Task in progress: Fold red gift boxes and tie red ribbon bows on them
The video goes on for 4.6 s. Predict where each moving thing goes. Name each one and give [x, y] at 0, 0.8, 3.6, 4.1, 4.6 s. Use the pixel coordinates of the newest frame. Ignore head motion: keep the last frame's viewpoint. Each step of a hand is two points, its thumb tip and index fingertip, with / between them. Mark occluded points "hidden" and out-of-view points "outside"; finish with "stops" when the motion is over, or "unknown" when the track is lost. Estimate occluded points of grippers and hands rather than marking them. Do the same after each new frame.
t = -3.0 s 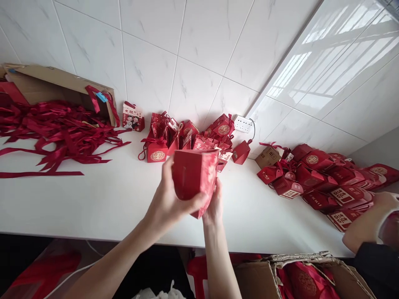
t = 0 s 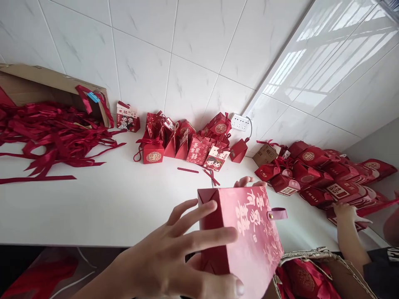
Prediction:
red gift bag with gold calligraphy and strap: [242, 237] [219, 215] [165, 209] [229, 265] [242, 293]
left hand: [197, 249]/[231, 287] [203, 257]/[189, 193] unknown

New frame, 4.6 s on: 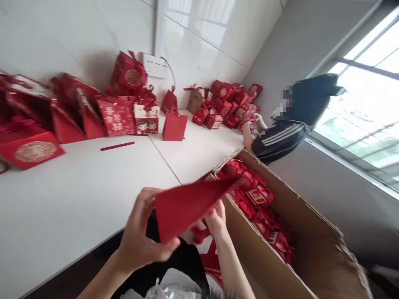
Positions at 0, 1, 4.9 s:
red gift bag with gold calligraphy and strap: [190, 208] [299, 215] hidden
left hand: [180, 231]/[171, 196] [228, 203]/[233, 191] unknown

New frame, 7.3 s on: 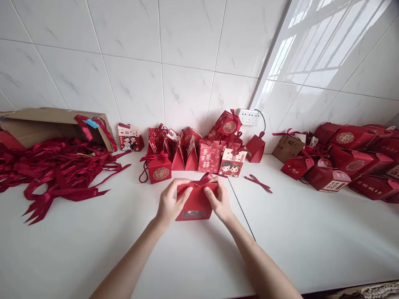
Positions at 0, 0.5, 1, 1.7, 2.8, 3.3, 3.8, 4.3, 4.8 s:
red tapered gift box with window and strap: [195, 202] [189, 215] [189, 216] [189, 215] [189, 218] [186, 221] [187, 219] [190, 216] [190, 216]
left hand: [189, 187]/[187, 184] [190, 191]/[189, 191] [186, 196]/[196, 190] [188, 198]/[196, 190] [189, 194]/[192, 192] [190, 198]/[198, 192] [189, 195]/[198, 187] [189, 196]/[199, 187] [190, 196]/[199, 183]
right hand: [206, 186]/[207, 187] [196, 197]/[203, 195] [199, 197]/[198, 198] [199, 197]/[200, 198] [199, 196]/[196, 198] [199, 198]/[197, 201] stops

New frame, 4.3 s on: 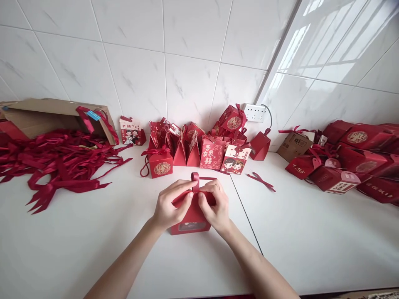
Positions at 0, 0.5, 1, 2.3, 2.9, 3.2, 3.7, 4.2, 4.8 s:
red tapered gift box with window and strap: [191, 213] [190, 213] [190, 214] [217, 183] [224, 183] stops
square red gift box with ribbon and cord handles: hidden hidden hidden [162, 187] [181, 196] [192, 192] [193, 192] [193, 192] [172, 197]
left hand: [190, 192]/[201, 184] [191, 192]/[201, 179] [191, 192]/[199, 177] [144, 167]/[146, 161] [173, 178]/[174, 175] [182, 178]/[173, 187] [178, 176]/[171, 185] [175, 175]/[171, 183] [149, 167]/[144, 173]
right hand: [202, 192]/[200, 195] [200, 192]/[201, 196] [202, 192]/[201, 196] [239, 172]/[237, 173] [188, 196]/[192, 181] [208, 181]/[204, 181] [209, 176]/[210, 188] [205, 182]/[212, 190] [236, 174]/[240, 186]

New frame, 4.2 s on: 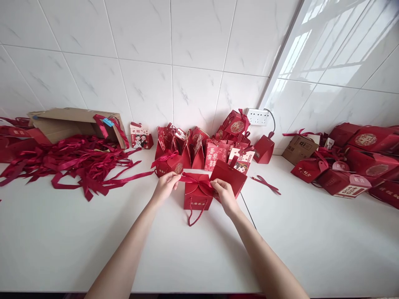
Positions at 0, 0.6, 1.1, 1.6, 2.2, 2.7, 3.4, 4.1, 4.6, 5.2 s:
square red gift box with ribbon and cord handles: [198, 192] [179, 195] [195, 200] [194, 200] [198, 195] [195, 197] [195, 201] [193, 204] [190, 227] [190, 226]
left hand: [181, 176]/[178, 183] [158, 168]/[154, 173] [118, 164]/[127, 173] [191, 187]/[191, 179] [186, 184]/[177, 193] [169, 170]/[172, 176] [195, 150]/[206, 144] [194, 185]/[193, 189] [180, 238]/[170, 244] [173, 222]/[162, 236]
right hand: [210, 182]/[216, 191] [239, 175]/[243, 186] [264, 173]/[250, 184] [204, 186]/[210, 195] [211, 181]/[218, 197] [221, 190]/[226, 204] [233, 153]/[203, 146] [200, 210]/[213, 219] [210, 203]/[212, 222] [214, 212]/[219, 224]

